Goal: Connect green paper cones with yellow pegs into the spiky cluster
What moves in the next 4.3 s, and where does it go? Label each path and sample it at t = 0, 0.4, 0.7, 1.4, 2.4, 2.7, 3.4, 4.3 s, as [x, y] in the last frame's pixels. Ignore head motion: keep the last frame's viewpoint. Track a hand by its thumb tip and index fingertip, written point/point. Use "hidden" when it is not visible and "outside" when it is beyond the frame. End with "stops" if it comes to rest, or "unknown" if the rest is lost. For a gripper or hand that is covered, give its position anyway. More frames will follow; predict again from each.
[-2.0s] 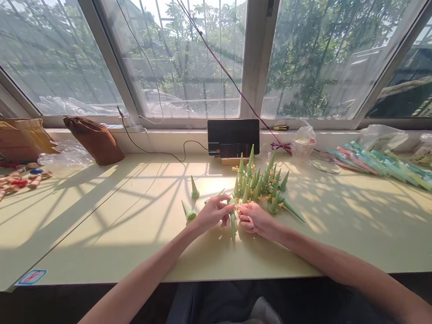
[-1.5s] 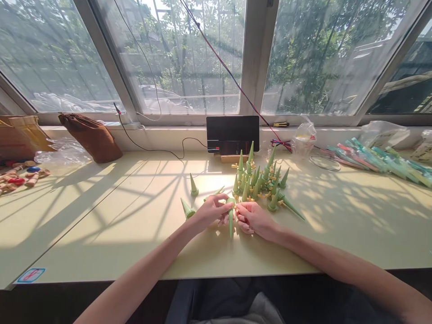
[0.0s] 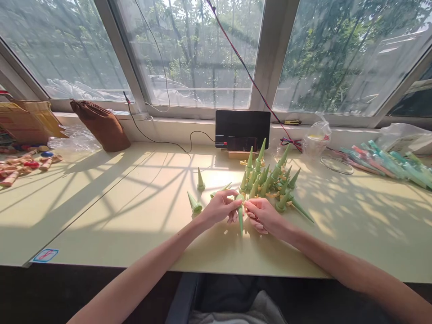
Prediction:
green paper cone: [240, 216] [241, 215] [240, 219] [237, 221] [237, 218] [237, 217] [237, 217] [225, 195]
left hand: [247, 200]/[241, 201] [246, 202]/[243, 204] [244, 206]/[240, 209] [237, 211]/[238, 211] [237, 209]/[235, 214] [237, 207]/[236, 212] [237, 207]/[236, 208] [225, 194]/[223, 193]
right hand: [243, 201]/[250, 214] [245, 206]/[253, 219] [245, 210]/[252, 225] [241, 211]/[246, 226] [241, 211]/[246, 223] [241, 212]/[247, 223] [240, 209]/[245, 221] [236, 235]/[244, 244]

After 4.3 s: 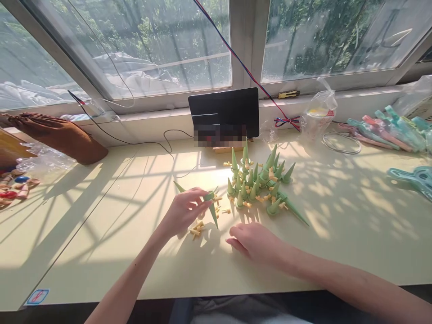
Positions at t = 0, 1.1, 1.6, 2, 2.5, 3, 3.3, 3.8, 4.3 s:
green paper cone: [212, 206] [221, 219] stops
yellow peg: hidden hidden hidden hidden hidden hidden hidden [218, 204] [232, 216]
left hand: [212, 203]/[212, 199] [217, 211]/[218, 211] [216, 211]/[218, 211] [212, 205]/[215, 204] [216, 213]/[215, 219] [212, 206]/[211, 212] [213, 205]/[212, 212] [218, 205]/[219, 206] [230, 220]/[232, 219]
right hand: [230, 240]/[240, 246] [239, 219]/[243, 227] [239, 217]/[244, 225] [241, 216]/[241, 220] [240, 216]/[240, 219] [240, 216]/[239, 217] [240, 216]/[238, 216] [237, 215]/[233, 210] [237, 216]/[235, 220]

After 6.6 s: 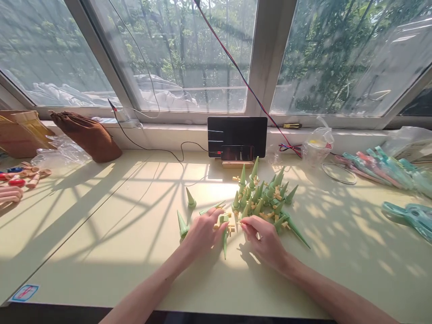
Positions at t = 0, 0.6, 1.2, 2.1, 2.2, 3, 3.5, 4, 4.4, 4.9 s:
left hand: [226, 222]/[225, 215] [226, 220]/[228, 221] [231, 226]/[229, 228] [228, 222]/[228, 225] [229, 223]/[227, 226] [230, 223]/[229, 227] [231, 225]/[231, 226] [232, 226]/[232, 230] stops

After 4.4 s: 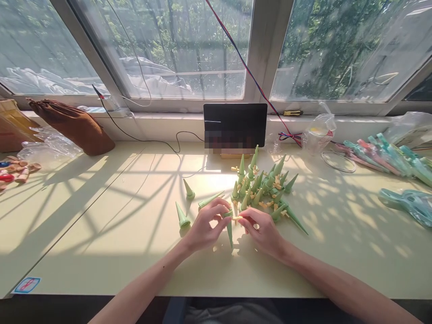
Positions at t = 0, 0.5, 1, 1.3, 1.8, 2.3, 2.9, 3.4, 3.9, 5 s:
green paper cone: [229, 228] [229, 228] [229, 230] [230, 230] [230, 231] [229, 233] [229, 233] [229, 238] [229, 235] [230, 233]
right hand: [241, 219]/[241, 224] [240, 220]/[239, 217] [240, 219]/[247, 230] [242, 218]/[248, 231] [241, 219]/[241, 223] [241, 221]/[240, 222] [240, 221]/[242, 223] [241, 220]/[249, 232] [240, 223]/[240, 222] [241, 220]/[247, 230]

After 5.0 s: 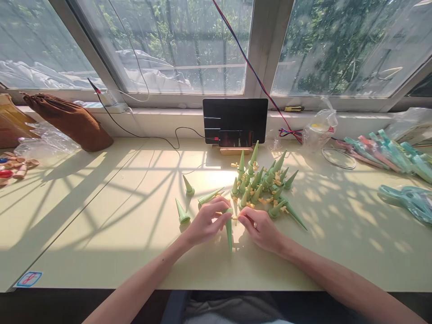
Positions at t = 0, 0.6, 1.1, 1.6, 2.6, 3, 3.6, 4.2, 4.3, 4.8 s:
green paper cone: [229, 229] [228, 227] [228, 222] stops
left hand: [232, 214]/[231, 221] [230, 210]/[231, 218] [236, 224]/[232, 218] stops
right hand: [240, 217]/[246, 226] [240, 218]/[240, 220] [241, 217]/[249, 228] [239, 217]/[241, 222] [241, 214]/[251, 227] [240, 216]/[239, 218] [240, 215]/[242, 223] stops

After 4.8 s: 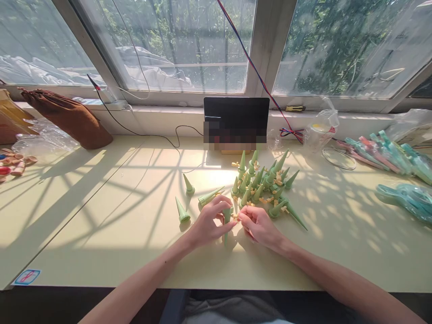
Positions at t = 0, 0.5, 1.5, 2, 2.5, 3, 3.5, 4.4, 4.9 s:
green paper cone: [227, 220] [227, 220] [227, 224] [238, 213] [232, 209] [222, 180] [226, 181] hidden hidden
left hand: [234, 221]/[232, 217] [234, 222]/[232, 216] [230, 204]/[226, 209] [231, 211]/[235, 212] [232, 214]/[234, 214] [225, 178]/[225, 181] [227, 183]/[227, 185] [251, 179]/[251, 188] [245, 175]/[245, 185]
right hand: [239, 213]/[243, 225] [239, 213]/[243, 225] [235, 228]/[230, 219] [242, 218]/[237, 214] [241, 214]/[237, 207] [239, 218]/[234, 218] [237, 219]/[234, 222] [237, 220]/[238, 228] [237, 220]/[244, 230]

